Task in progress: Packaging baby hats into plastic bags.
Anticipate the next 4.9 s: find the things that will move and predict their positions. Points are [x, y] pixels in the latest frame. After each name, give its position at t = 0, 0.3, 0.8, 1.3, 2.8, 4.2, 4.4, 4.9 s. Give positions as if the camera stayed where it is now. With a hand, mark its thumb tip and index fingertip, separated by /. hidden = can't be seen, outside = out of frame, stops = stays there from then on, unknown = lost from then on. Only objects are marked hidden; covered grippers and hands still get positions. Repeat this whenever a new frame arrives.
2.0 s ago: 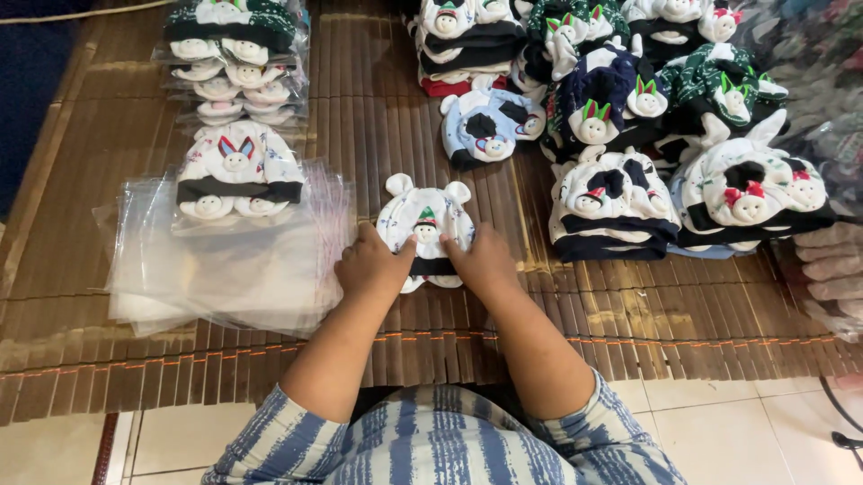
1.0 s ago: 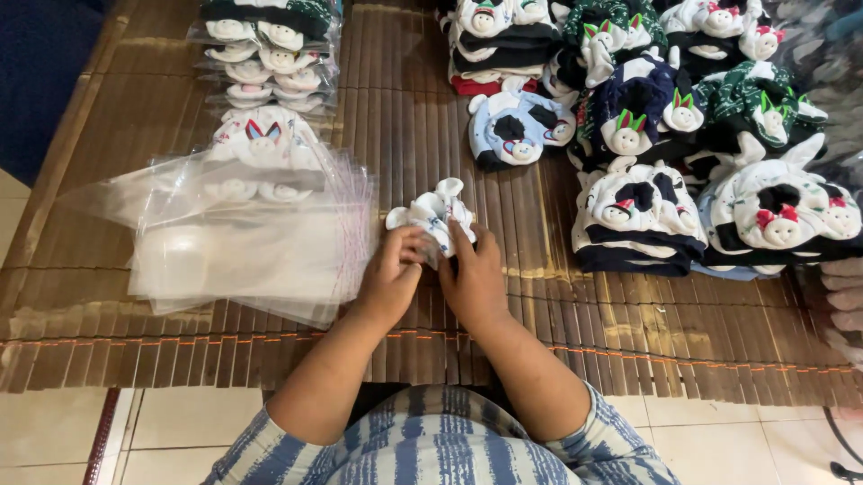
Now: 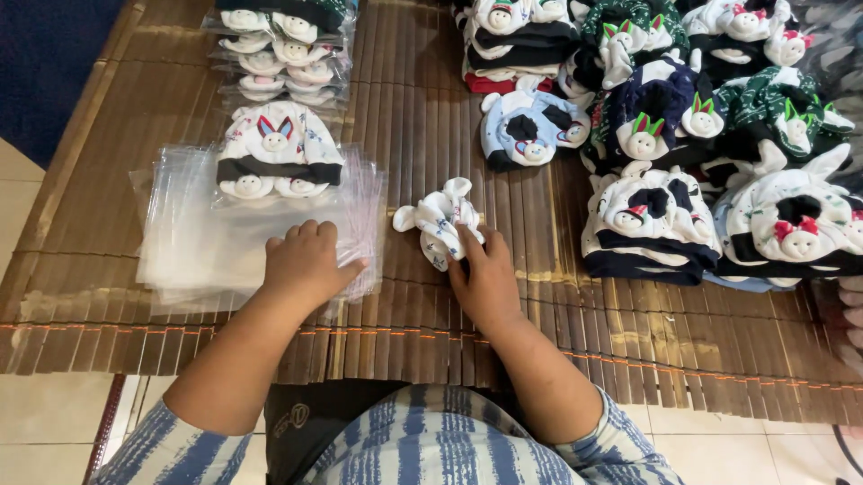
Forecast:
white baby hat set with black brim and snowman faces: [444, 229] [445, 229] [456, 233] [547, 227] [570, 263] [514, 287] [510, 281] [495, 261]
clear plastic bag: [259, 232] [271, 223] [293, 217] [436, 237] [418, 199] [465, 184] [467, 195] [461, 210]
left hand: [353, 262]/[328, 245] [294, 202]/[284, 199] [303, 200]/[299, 180] [462, 290]/[487, 288] [429, 270]/[435, 267] [451, 264]/[462, 245] [467, 270]/[476, 258] [497, 306]/[511, 295]
right hand: [452, 256]/[459, 222] [453, 256]/[460, 223] [473, 248]/[479, 221] [561, 239]/[578, 218] [592, 299]/[603, 271] [532, 298]/[545, 271] [521, 293]/[546, 267] [513, 285]/[544, 274]

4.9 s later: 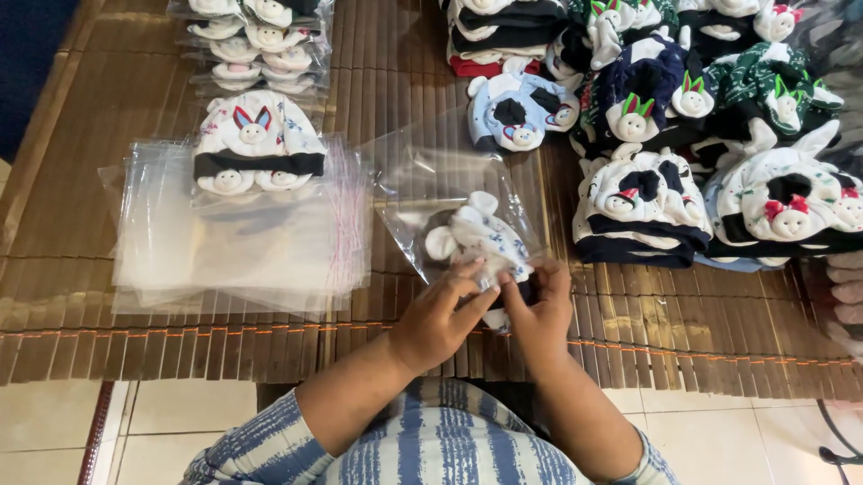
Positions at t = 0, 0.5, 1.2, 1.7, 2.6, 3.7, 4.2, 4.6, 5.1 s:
white baby hat set with black brim and snowman faces: [485, 252] [461, 247] [461, 236] [452, 225] [438, 228] [431, 219] [425, 213] [413, 211] [411, 209]
clear plastic bag: [445, 205] [432, 202] [431, 197] [429, 195] [435, 215] [426, 215] [424, 214] [415, 215] [415, 219]
left hand: [487, 299]/[501, 287] [460, 289]/[475, 264] [471, 299]/[497, 278] [469, 306]/[497, 286] [465, 297]/[458, 255] [464, 281]/[471, 246] [465, 288]/[474, 254] [461, 292]/[470, 260] [449, 292]/[460, 262]
right hand: [503, 276]/[535, 264] [467, 298]/[503, 259] [483, 283]/[506, 262] [474, 282]/[488, 272] [461, 278]/[475, 244] [433, 283]/[422, 246] [406, 258]/[390, 243] [404, 258]/[390, 227] [413, 268]/[398, 230]

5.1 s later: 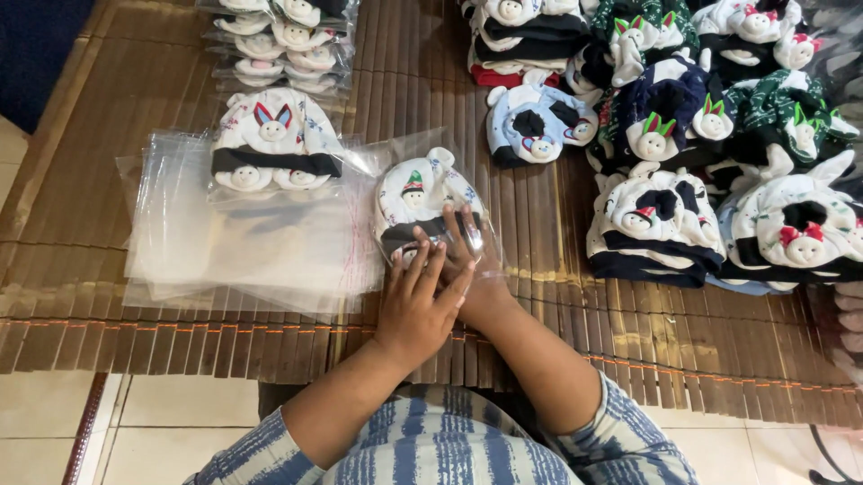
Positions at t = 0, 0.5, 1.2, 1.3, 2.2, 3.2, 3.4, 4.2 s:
white baby hat set with black brim and snowman faces: [427, 209] [420, 200] [415, 188] [415, 189] [409, 189] [446, 208] stops
clear plastic bag: [430, 218] [426, 217] [424, 218] [423, 219] [416, 222] [442, 240] stops
left hand: [461, 294]/[474, 264] [461, 291]/[473, 259] [458, 293]/[470, 259] [455, 296]/[468, 262] [359, 230]/[336, 191] [455, 198]/[442, 157] [456, 198]/[441, 157] [454, 204]/[428, 157]
right hand: [423, 268]/[412, 229] [418, 265]/[412, 225] [423, 267]/[414, 227] [438, 293]/[427, 249] [473, 219]/[473, 224] [448, 194]/[453, 154] [446, 195]/[450, 157] [446, 202]/[450, 163]

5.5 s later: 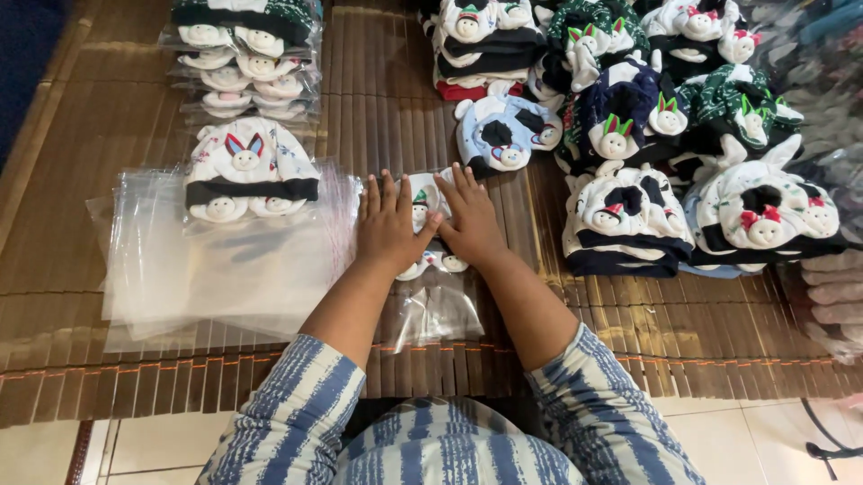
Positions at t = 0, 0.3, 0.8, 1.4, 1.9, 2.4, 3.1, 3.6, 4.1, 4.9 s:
clear plastic bag: [426, 257] [422, 258] [428, 258] [427, 255] [429, 255] [426, 252] [425, 250] [430, 230] [437, 232] [437, 231]
left hand: [439, 220]/[404, 180] [436, 218]/[402, 181] [409, 201]/[397, 173] [367, 271]/[349, 264] [372, 276]/[366, 278] [364, 277]/[361, 270] [360, 278]/[348, 257] [360, 264]/[350, 234] [357, 300]/[390, 275] [367, 299]/[373, 246]
right hand: [430, 217]/[433, 179] [434, 235]/[434, 199] [449, 228]/[456, 192] [490, 264]/[493, 259] [490, 272]/[491, 267] [485, 269]/[486, 264] [490, 269]/[487, 263] [503, 256]/[498, 250] [503, 279]/[501, 270] [502, 272]/[505, 270]

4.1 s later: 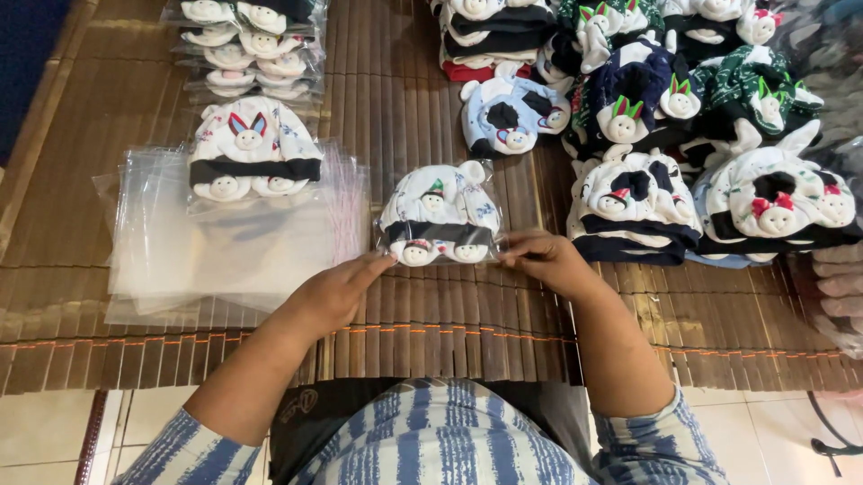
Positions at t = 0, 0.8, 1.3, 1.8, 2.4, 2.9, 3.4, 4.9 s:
left hand: [357, 284]/[390, 259] [367, 284]/[373, 230] [363, 260]/[365, 237] [434, 194]/[434, 159] [433, 201]/[431, 168] [431, 202]/[430, 170] [428, 203]/[430, 170] [428, 202]/[418, 161]
right hand: [505, 265]/[503, 256] [504, 259]/[507, 256] [505, 251]/[508, 250] [440, 202]/[443, 168] [434, 203]/[436, 170] [434, 205]/[436, 173] [432, 206]/[436, 175] [432, 206]/[441, 167]

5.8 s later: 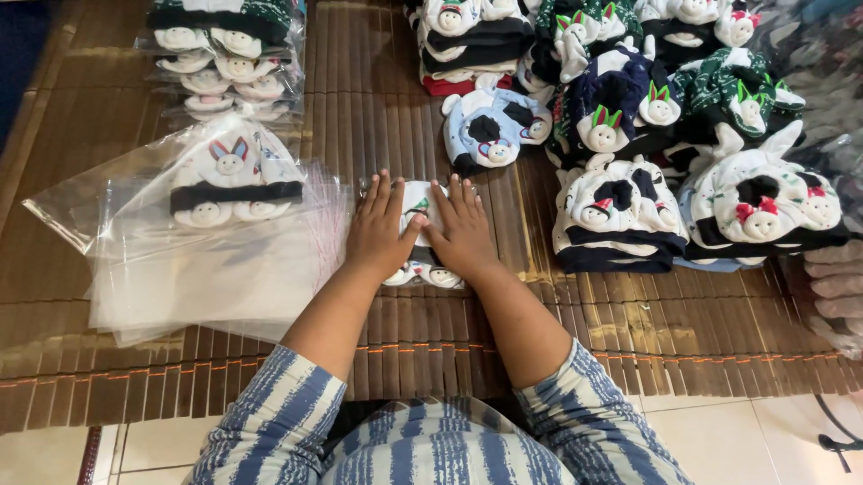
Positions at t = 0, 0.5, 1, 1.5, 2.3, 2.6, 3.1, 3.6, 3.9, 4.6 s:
white baby hat set with black brim and snowman faces: [419, 233] [420, 236] [420, 239] [417, 244] [419, 251] [421, 267] [417, 253] [433, 251] [438, 257] [454, 239]
clear plastic bag: [419, 232] [420, 235] [420, 238] [417, 243] [419, 250] [420, 264] [417, 250] [432, 249] [436, 256] [452, 237]
clear plastic bag: [175, 193] [175, 193] [175, 193] [175, 193] [175, 193] [175, 193] [175, 193] [175, 193] [175, 193] [206, 245]
left hand: [421, 221]/[399, 181] [410, 220]/[409, 188] [423, 252]/[412, 213] [383, 253]/[361, 219] [347, 260]/[375, 268] [382, 269]/[369, 261] [382, 273]/[372, 247] [394, 276]/[382, 247] [337, 232]/[323, 207] [193, 230]/[212, 220]
right hand: [423, 224]/[432, 184] [428, 226]/[431, 187] [420, 260]/[420, 220] [412, 312]/[410, 246] [430, 302]/[423, 255] [432, 330]/[421, 279] [466, 290]/[485, 252] [496, 264]/[477, 261] [482, 274]/[483, 261] [499, 259]/[501, 244]

